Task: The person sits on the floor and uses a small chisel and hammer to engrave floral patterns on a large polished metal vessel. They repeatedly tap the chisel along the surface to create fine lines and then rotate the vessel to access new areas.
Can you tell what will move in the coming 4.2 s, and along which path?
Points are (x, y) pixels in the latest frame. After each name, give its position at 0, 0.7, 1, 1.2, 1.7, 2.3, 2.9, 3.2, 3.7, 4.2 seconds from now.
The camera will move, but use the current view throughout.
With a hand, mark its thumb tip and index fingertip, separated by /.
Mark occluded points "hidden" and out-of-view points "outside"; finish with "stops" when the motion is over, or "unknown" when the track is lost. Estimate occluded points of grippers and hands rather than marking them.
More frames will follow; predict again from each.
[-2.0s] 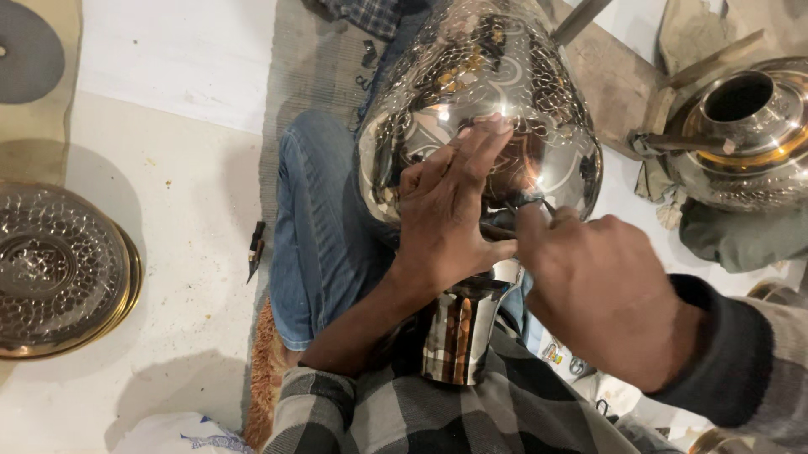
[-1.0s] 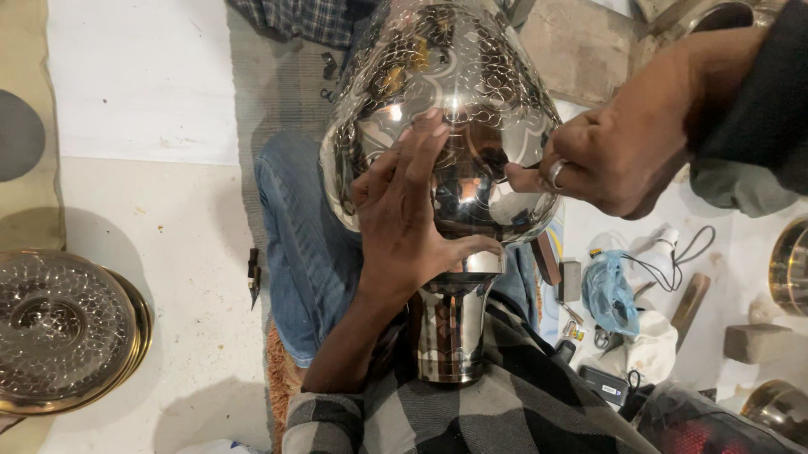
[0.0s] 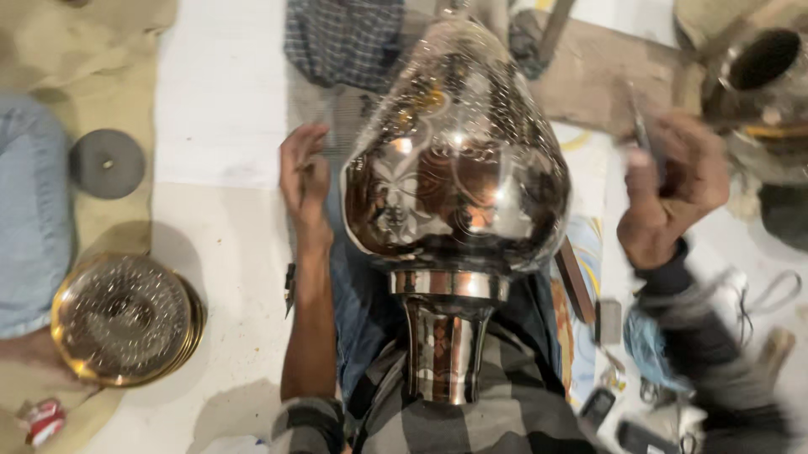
large engraved metal vase: (454, 177) (448, 164) (451, 162) (451, 165) (449, 163) (446, 162) (460, 162) (460, 165) (446, 157) (439, 160)
metal divider compass: (646, 136) (597, 171) (590, 175) (575, 199) (608, 183) (574, 201) (617, 264) (596, 261) (599, 247) (604, 244)
left hand: (330, 164)/(312, 123) (346, 138)/(351, 117) (351, 99)/(372, 115) (365, 90)/(365, 96) (341, 136)/(363, 141) (352, 107)/(369, 124) (413, 205)/(368, 150) (515, 227)/(451, 161) (518, 220)/(452, 169) (522, 225)/(453, 173)
right hand: (639, 150)/(665, 126) (600, 164)/(623, 147) (588, 169)/(613, 151) (579, 186)/(562, 159) (598, 179)/(624, 161) (566, 194)/(593, 178) (608, 257)/(605, 241) (560, 260)/(579, 217) (573, 258)/(584, 210) (578, 259)/(593, 208)

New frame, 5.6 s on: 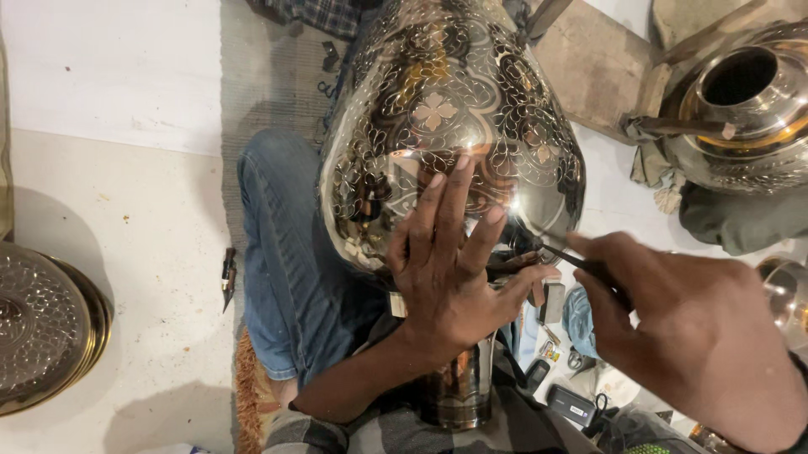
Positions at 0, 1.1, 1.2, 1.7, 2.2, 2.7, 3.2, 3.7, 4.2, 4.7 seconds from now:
metal divider compass: (583, 265) (528, 260) (541, 259) (564, 258) (543, 218) (506, 206) (509, 200) (568, 236) (524, 258) (509, 274)
left hand: (555, 271)/(490, 209) (540, 288)/(478, 201) (536, 277)/(479, 200) (525, 305)/(480, 207) (517, 303)/(468, 215) (516, 296)/(457, 212) (489, 292)/(439, 202) (134, 256)/(150, 256) (223, 265)/(213, 251) (241, 237)/(252, 236)
right hand: (588, 280)/(580, 242) (572, 305)/(537, 257) (573, 318)/(529, 260) (594, 274)/(601, 267) (607, 208)/(590, 192) (615, 214)/(593, 197) (604, 233)/(573, 212) (584, 222)/(579, 209) (515, 262)/(530, 244) (503, 279)/(513, 260)

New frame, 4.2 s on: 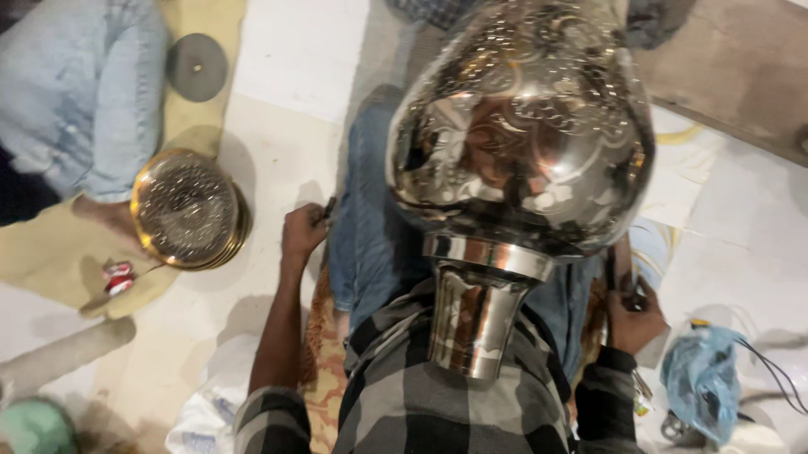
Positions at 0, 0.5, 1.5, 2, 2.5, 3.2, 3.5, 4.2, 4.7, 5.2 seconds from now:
metal divider compass: (627, 284) (602, 296) hidden hidden hidden hidden hidden (609, 300) stops
small steel chisel: (328, 212) hidden hidden (391, 250) (472, 184) (464, 147) (509, 142) (532, 117) (547, 115) (497, 30)
wooden mallet stick: (619, 262) (619, 262) (619, 262) (619, 262) (629, 259) (627, 259) (634, 261) (599, 265) (596, 265) (606, 271)
left hand: (331, 215)/(327, 202) (345, 190)/(355, 194) (432, 264)/(420, 254) (409, 248)/(395, 230) (489, 201)/(486, 168) (469, 167)/(463, 115) (506, 173)/(508, 118) (530, 147)/(541, 93) (541, 156)/(559, 101) (499, 67)/(506, 19)
right hand: (614, 286)/(640, 270) (594, 301)/(613, 283) (467, 324)/(527, 272) (480, 351)/(504, 300) (610, 268)/(635, 275) (575, 288)/(588, 276) (555, 291)/(569, 286) (543, 283)/(547, 274) (544, 281)/(541, 270) (554, 287)/(558, 270)

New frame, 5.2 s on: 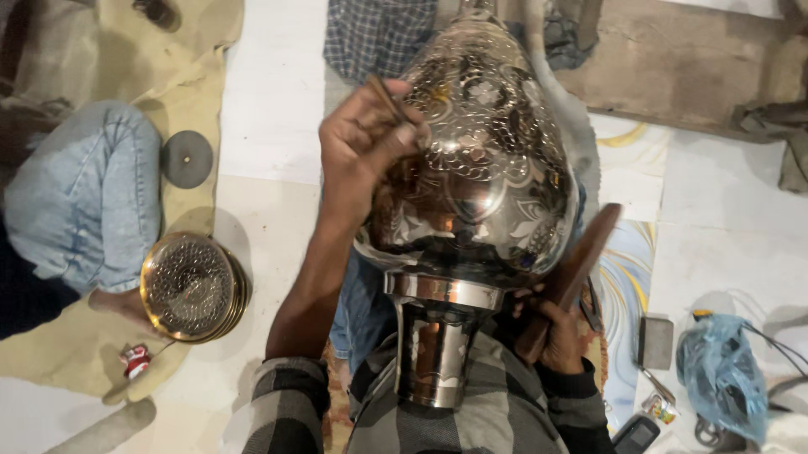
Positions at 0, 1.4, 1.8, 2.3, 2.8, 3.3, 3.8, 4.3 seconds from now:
small steel chisel: (393, 105) (356, 145) (501, 175) (522, 189) (517, 197) (488, 188) stops
wooden mallet stick: (571, 280) (587, 267) (585, 274) (590, 249) (626, 200) (597, 100) (568, 112) (611, 93)
left hand: (411, 127)/(407, 90) (371, 151)/(376, 120) (506, 191)/(530, 159) (475, 215)/(531, 180) (480, 215)/(530, 186) (466, 229)/(490, 179) (469, 215)/(482, 174) (469, 222)/(482, 173)
right hand: (536, 303)/(536, 285) (547, 296)/(553, 283) (537, 299)/(558, 290) (570, 302)/(583, 264) (677, 272)/(683, 197) (656, 196)/(601, 103) (629, 192)/(580, 112) (654, 168)/(587, 96)

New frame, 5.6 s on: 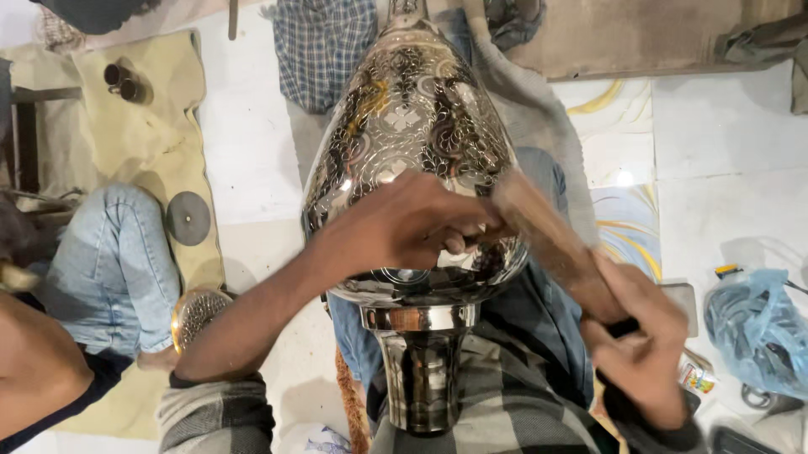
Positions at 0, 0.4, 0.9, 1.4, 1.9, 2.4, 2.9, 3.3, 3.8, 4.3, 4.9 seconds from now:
small steel chisel: (490, 233) (490, 240) (434, 228) (422, 225) (435, 220) (448, 233) (478, 238) (497, 266) (465, 244) (445, 237) (437, 233)
wooden mallet stick: (564, 256) (583, 276) (518, 186) (473, 181) (511, 146) (504, 195) (724, 183) (640, 323) (654, 238) (539, 176) (519, 192)
left hand: (452, 241)/(497, 228) (451, 238)/(503, 231) (415, 262)/(432, 216) (410, 243)/(423, 224) (418, 263)/(432, 212) (425, 258)/(456, 209) (449, 249)/(486, 221) (470, 255)/(518, 260) (433, 259)/(476, 232) (416, 270)/(438, 223) (420, 271)/(431, 221)
right hand: (595, 313)/(623, 254) (576, 326)/(604, 286) (592, 245)/(538, 172) (595, 240)/(527, 161) (594, 220)/(539, 133) (600, 224)/(560, 156) (620, 270)/(649, 246) (568, 327)/(609, 313) (604, 299)/(623, 281) (621, 246)/(596, 159) (588, 263)/(548, 192)

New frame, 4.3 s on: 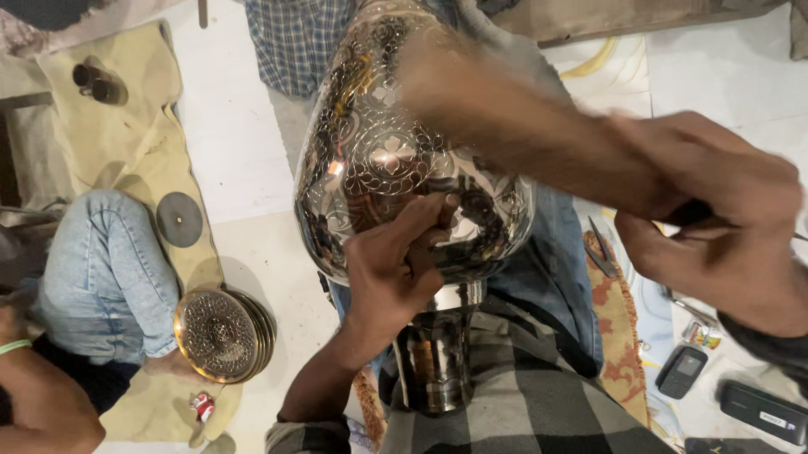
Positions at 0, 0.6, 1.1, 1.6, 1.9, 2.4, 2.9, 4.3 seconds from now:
small steel chisel: (446, 212) (437, 209) (450, 207) (465, 213) (474, 220) (491, 247) (491, 241) (392, 232)
wooden mallet stick: (543, 136) (522, 157) (559, 110) (540, 176) (580, 197) (557, 275) (573, 255) (631, 179)
left hand: (418, 249)/(438, 197) (423, 250)/(430, 195) (418, 247)/(440, 189) (424, 242)/(460, 207) (432, 243)/(479, 204) (458, 237)/(511, 240) (439, 244)/(485, 237) (402, 239)/(395, 216)
right hand: (636, 204)/(606, 110) (599, 226)/(553, 153) (612, 192)/(624, 98) (616, 225)/(595, 166) (621, 265)/(635, 199) (558, 319)/(583, 284) (577, 312)/(581, 301) (606, 227)/(613, 164)

